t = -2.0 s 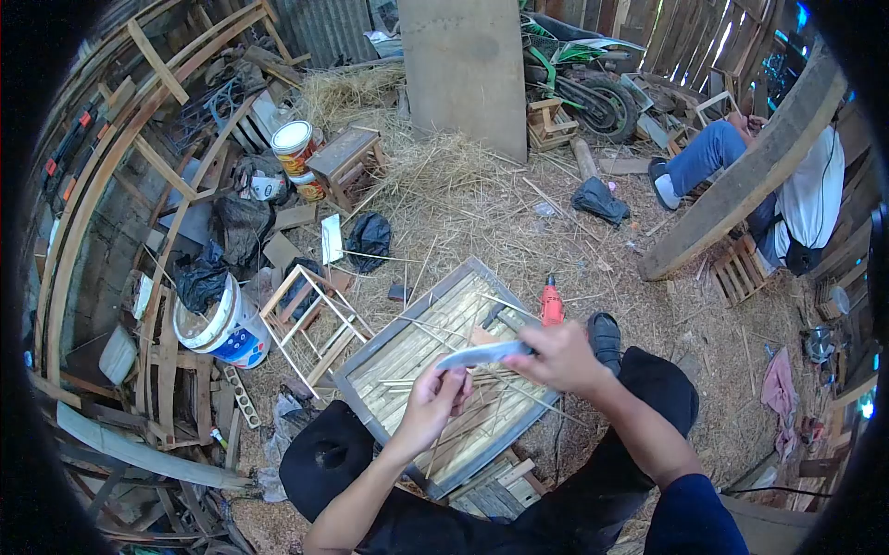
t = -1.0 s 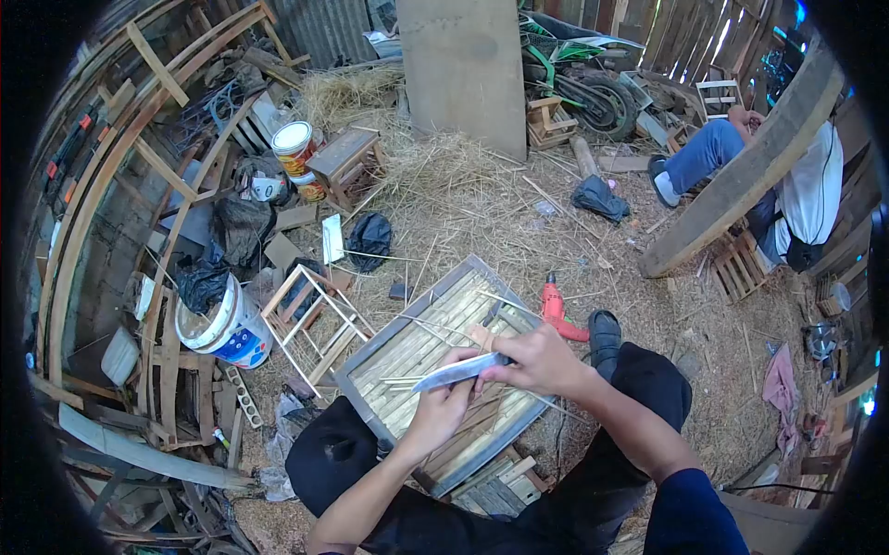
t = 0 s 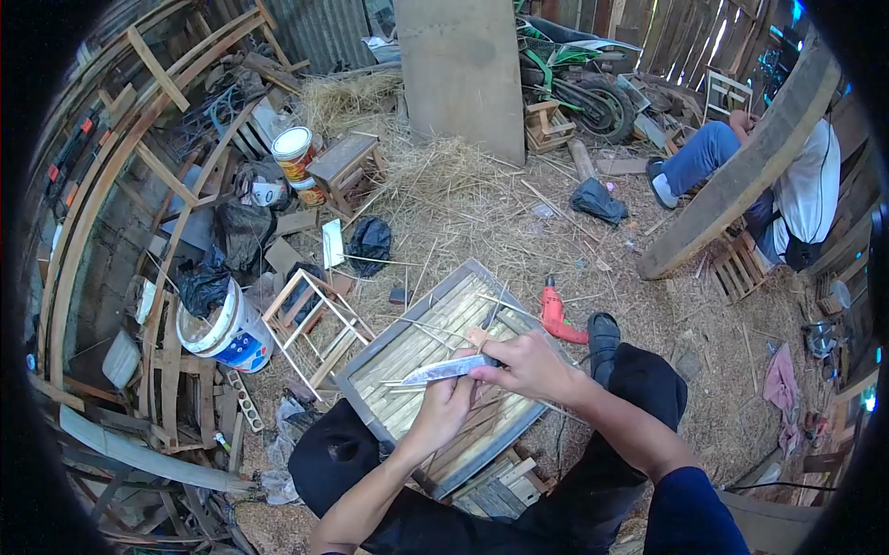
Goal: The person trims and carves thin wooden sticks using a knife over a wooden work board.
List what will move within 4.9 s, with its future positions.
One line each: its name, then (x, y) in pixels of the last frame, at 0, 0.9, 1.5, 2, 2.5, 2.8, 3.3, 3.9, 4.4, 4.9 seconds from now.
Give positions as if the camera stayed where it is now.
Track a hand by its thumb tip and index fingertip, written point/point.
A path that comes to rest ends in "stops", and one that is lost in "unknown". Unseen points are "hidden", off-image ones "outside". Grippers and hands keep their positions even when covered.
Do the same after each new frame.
knife with black handle: (465, 365) (496, 347) (577, 261) (504, 340) (593, 246) (530, 318) (518, 302) (527, 309) (512, 324) (504, 327)
thin bamboo stick: (453, 405) (453, 415) (442, 431) (457, 403) (443, 415) (438, 406) (455, 360) (445, 341) (470, 338) (410, 237)
left hand: (474, 368)/(481, 359) (472, 362)/(478, 371) (466, 370)/(472, 378) (477, 377)/(483, 384) (461, 386)/(469, 394) (460, 368)/(471, 363) (472, 351)/(479, 337) (446, 343)/(446, 334) (463, 337)/(469, 326) (443, 329)/(461, 330)
right hand: (472, 376)/(496, 362) (501, 361)/(533, 343) (573, 282)/(595, 292) (508, 357)/(540, 341) (595, 266)/(611, 281) (535, 328)/(558, 321) (510, 320)/(521, 287) (527, 327)/(526, 318) (485, 354)/(488, 354) (489, 360)/(486, 359)

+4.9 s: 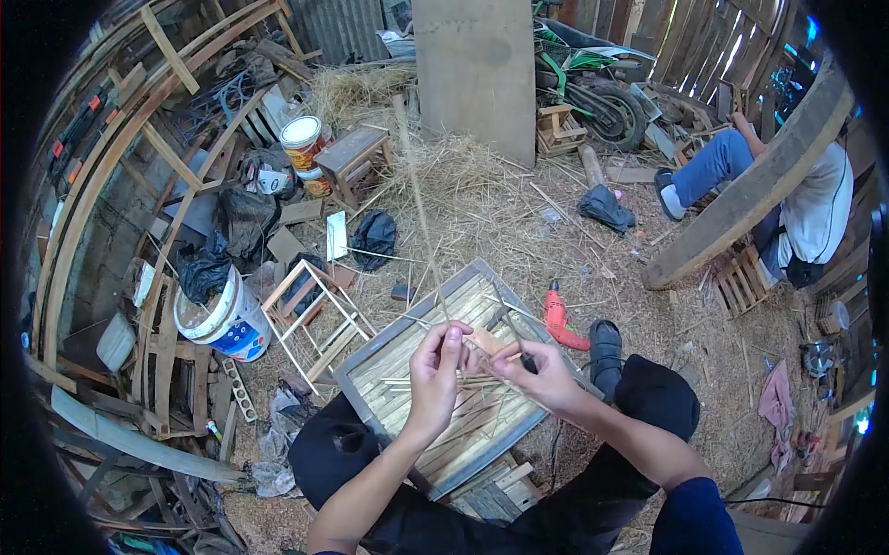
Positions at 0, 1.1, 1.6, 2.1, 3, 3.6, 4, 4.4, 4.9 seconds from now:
knife with black handle: (514, 330) (493, 365) (523, 327) (536, 307) (495, 338) (495, 342) (558, 305) (520, 320) (514, 333)
thin bamboo stick: (425, 233) (538, 272) (517, 279) (502, 288) (472, 343) (508, 329) (489, 353) (459, 400) (482, 387)
left hand: (454, 330)/(472, 331) (487, 376)/(493, 381) (476, 373)/(484, 389) (462, 373)/(475, 382) (467, 351)/(475, 359) (489, 361)/(496, 371) (470, 387)/(474, 401) (478, 364)/(486, 372) (495, 369)/(497, 379)
right hand: (498, 364)/(495, 363) (507, 378)/(521, 354) (534, 339)/(555, 329) (543, 319)/(563, 314) (503, 353)/(530, 340) (511, 353)/(533, 330) (565, 317)/(587, 311) (526, 340)/(551, 330) (523, 345)/(554, 332)

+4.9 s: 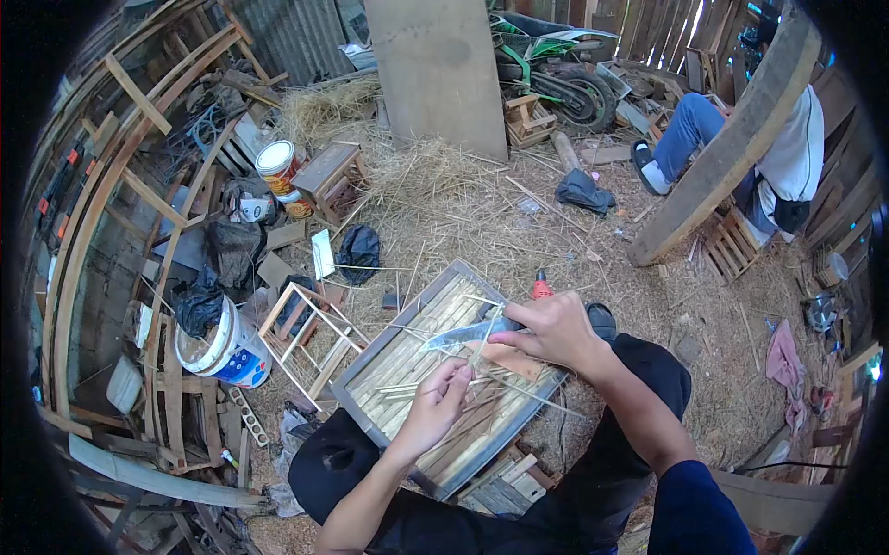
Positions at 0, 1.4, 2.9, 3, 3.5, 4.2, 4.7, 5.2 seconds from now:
knife with black handle: (486, 330) (550, 247) (519, 286) (521, 282) (510, 282) (499, 305) (462, 367) (469, 376)
thin bamboo stick: (461, 386) (509, 308) (523, 289) (523, 284) (512, 274) (511, 269) (512, 260) (527, 261)
left hand: (471, 367)/(476, 376) (472, 372)/(480, 379) (468, 372)/(482, 382) (469, 371)/(484, 384) (470, 368)/(478, 380) (475, 365)/(482, 374) (471, 372)/(475, 369) (467, 385)/(476, 379)
right hand: (496, 341)/(527, 325) (529, 274)/(531, 283) (498, 321)/(495, 325) (500, 319)/(498, 325) (492, 322)/(487, 324) (485, 331)/(482, 333) (471, 382)/(488, 366) (480, 384)/(505, 359)

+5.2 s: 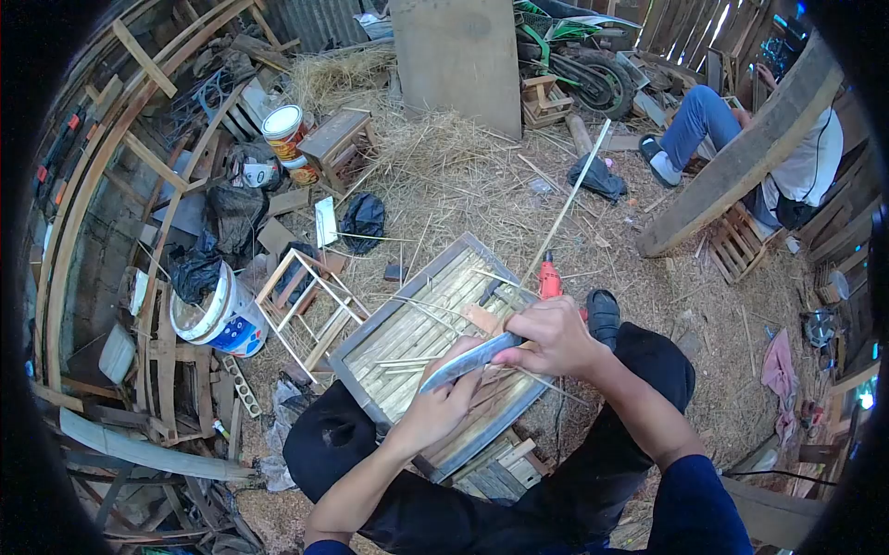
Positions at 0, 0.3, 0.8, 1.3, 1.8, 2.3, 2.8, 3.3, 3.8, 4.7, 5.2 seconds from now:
knife with black handle: (482, 354) (497, 338) (523, 287) (484, 314) (483, 338) (520, 308) (535, 288) (500, 299) (482, 328) (527, 297) (512, 273)
thin bamboo stick: (551, 236) (533, 232) (518, 271) (474, 290) (495, 312) (494, 327) (467, 345) (455, 353) (473, 376) (444, 361) (487, 341)
left hand: (480, 364)/(489, 358) (478, 364)/(486, 364) (468, 366)/(476, 374) (458, 337)/(471, 334) (475, 351)/(480, 364) (477, 360)/(484, 370) (456, 356)/(468, 363) (450, 330)/(463, 331) (477, 347)/(482, 362) (448, 350)/(454, 360) (487, 341)/(492, 347)
right hand: (494, 363)/(521, 338) (510, 343)/(540, 325) (532, 301)/(563, 293) (494, 326)/(528, 311) (493, 351)/(528, 330) (532, 320)/(566, 305) (544, 301)/(574, 291) (510, 312)/(544, 299) (496, 338)/(529, 313) (533, 312)/(559, 301) (505, 298)/(509, 300)

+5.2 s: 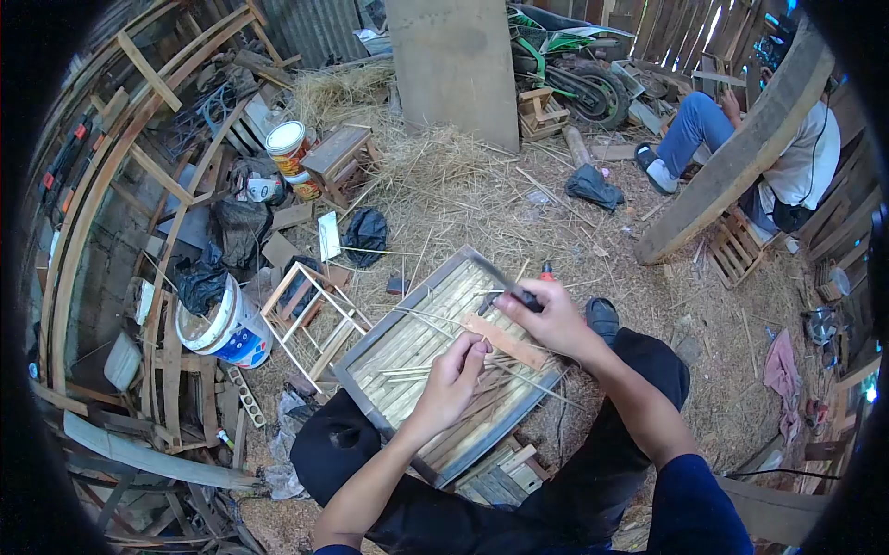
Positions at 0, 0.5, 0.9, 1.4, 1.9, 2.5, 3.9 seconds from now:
knife with black handle: (506, 282) (509, 299) (570, 245) (501, 300) (499, 317) (488, 369) (466, 367)
thin bamboo stick: (483, 347) (506, 316) (539, 275) (518, 254) (525, 249) (568, 255) (528, 243)
left hand: (483, 347)/(488, 353) (480, 362)/(485, 367) (477, 358)/(483, 360) (472, 357)/(485, 362) (485, 354)/(496, 359) (498, 369)/(505, 371) (481, 365)/(489, 362)
right hand: (499, 306)/(504, 308) (499, 323)/(499, 325) (543, 266)/(539, 272) (487, 326)/(493, 331) (501, 336)/(503, 331) (503, 377)/(522, 351) (481, 376)/(503, 352)

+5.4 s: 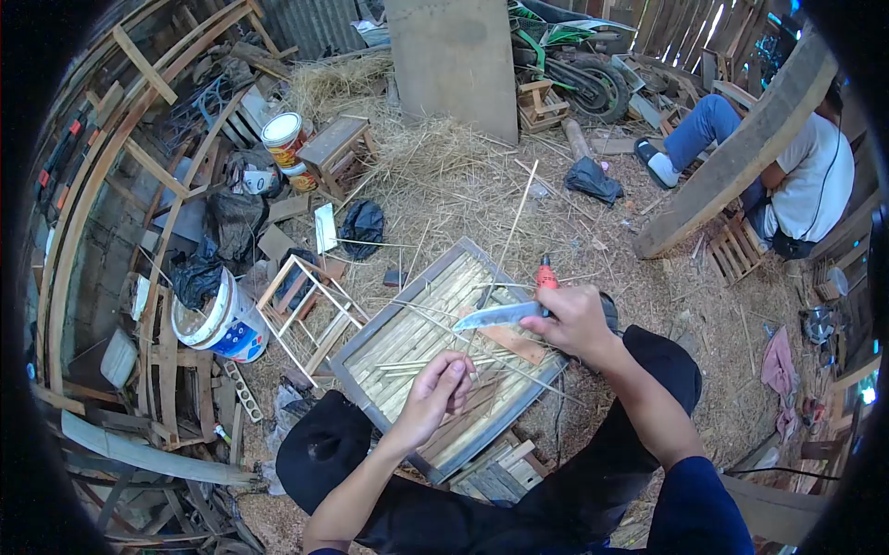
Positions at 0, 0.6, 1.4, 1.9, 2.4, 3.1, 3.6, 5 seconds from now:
knife with black handle: (511, 314) (469, 351) (537, 264) (482, 341) (468, 350) (518, 285) (471, 335) (479, 315)
thin bamboo stick: (503, 255) (503, 238) (512, 255) (506, 264) (513, 255) (476, 252) (499, 257) (463, 300)
left hand: (460, 362)/(472, 370) (467, 352)/(476, 354) (477, 367)/(483, 375) (465, 363)/(473, 362) (469, 359)/(473, 347) (443, 350)/(461, 343) (468, 344)/(477, 347) (459, 335)/(470, 334)
right hand: (518, 327)/(551, 313) (484, 361)/(486, 317) (539, 280)/(568, 281) (492, 352)/(516, 334) (482, 359)/(507, 335) (522, 299)/(554, 297) (482, 346)/(514, 326) (486, 329)/(521, 314)

